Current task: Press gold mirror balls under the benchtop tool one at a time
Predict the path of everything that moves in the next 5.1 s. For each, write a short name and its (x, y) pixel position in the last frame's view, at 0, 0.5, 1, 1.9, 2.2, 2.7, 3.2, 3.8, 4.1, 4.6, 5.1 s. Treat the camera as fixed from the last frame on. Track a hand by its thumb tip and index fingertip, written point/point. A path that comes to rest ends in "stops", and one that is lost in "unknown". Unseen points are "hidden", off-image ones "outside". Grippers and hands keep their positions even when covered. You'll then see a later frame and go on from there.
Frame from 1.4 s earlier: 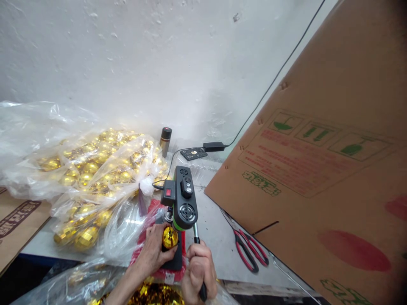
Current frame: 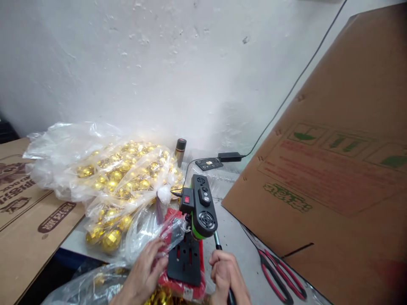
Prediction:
gold mirror ball: hidden hidden (156, 213) (182, 244) (183, 245) (186, 252) (178, 243) (186, 249) stops
black-handled drill press lever: (223, 269) (223, 271) (223, 272) (228, 273) (228, 273) (232, 269) (232, 266) (230, 272) (222, 275) stops
left hand: (163, 258)/(165, 243) (151, 190)/(155, 189) (165, 210)/(157, 208) (185, 254)/(181, 233) (184, 252)/(179, 233) (187, 263)/(184, 240) (180, 248)/(176, 232) (188, 259)/(184, 239) stops

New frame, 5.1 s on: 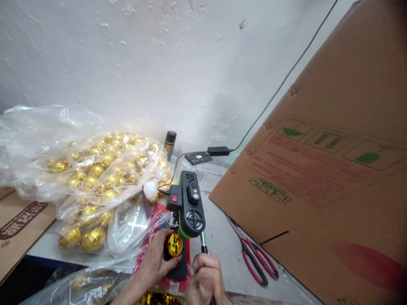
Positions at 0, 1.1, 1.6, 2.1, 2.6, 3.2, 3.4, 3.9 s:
gold mirror ball: hidden hidden hidden (151, 204) (162, 235) (171, 243) stops
black-handled drill press lever: (207, 271) (216, 269) (213, 268) (210, 270) (216, 270) (218, 269) (216, 270) (208, 272)
left hand: (174, 255)/(173, 234) (174, 253)/(172, 233) (152, 212)/(158, 205) (156, 206)/(154, 198) (169, 233)/(164, 227) (173, 252)/(173, 232) stops
right hand: (209, 270)/(192, 280) (211, 258)/(199, 275) (208, 257)/(198, 278) (206, 259)/(194, 275) (212, 255)/(199, 271) (211, 256)/(200, 273) (210, 259)/(199, 275) (205, 268)/(191, 280)

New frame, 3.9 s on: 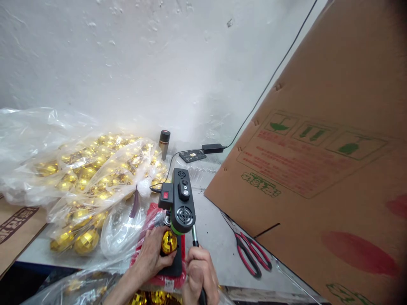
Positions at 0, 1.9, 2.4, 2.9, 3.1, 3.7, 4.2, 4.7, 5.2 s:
gold mirror ball: (169, 242) (161, 262) hidden hidden hidden hidden hidden hidden hidden
gold mirror ball: hidden hidden hidden (134, 203) (137, 219) (164, 238) (168, 245) stops
black-handled drill press lever: (198, 267) (207, 263) (202, 263) (198, 264) (203, 264) (206, 264) (206, 264) (199, 267) (197, 266)
left hand: (171, 250)/(171, 232) (163, 278)/(163, 250) (125, 198)/(129, 184) (140, 204)/(138, 196) (139, 214)/(144, 213) (166, 242)/(162, 225) (169, 254)/(167, 234) (169, 250)/(169, 232) (170, 251)/(170, 232)
right hand: (196, 263)/(181, 275) (204, 243)/(190, 263) unknown

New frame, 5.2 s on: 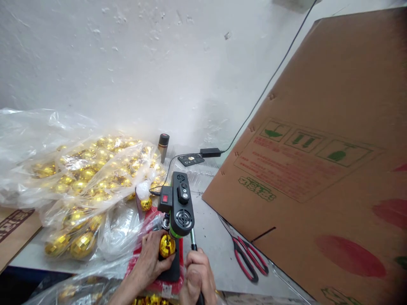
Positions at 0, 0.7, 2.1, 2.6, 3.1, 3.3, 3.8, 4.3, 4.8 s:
gold mirror ball: (146, 203) (146, 203) (150, 211) (147, 243) (161, 245) (163, 244) (166, 247) stops
black-handled drill press lever: (196, 269) (188, 271) (200, 267) (202, 268) (201, 269) (202, 270) (202, 270) (198, 271) (198, 272)
left hand: (168, 255)/(168, 236) (170, 255)/(169, 237) (158, 204)/(152, 204) (148, 234)/(147, 225) (165, 250)/(162, 231) (166, 249)/(163, 231) (168, 253)/(167, 234) stops
right hand: (197, 267)/(180, 277) (190, 270)/(177, 277) (194, 257)/(184, 272) (196, 257)/(186, 274) (195, 259)/(186, 275) (196, 259)/(187, 278) (196, 259)/(187, 280) (195, 269)/(182, 280) (195, 269)/(181, 280)

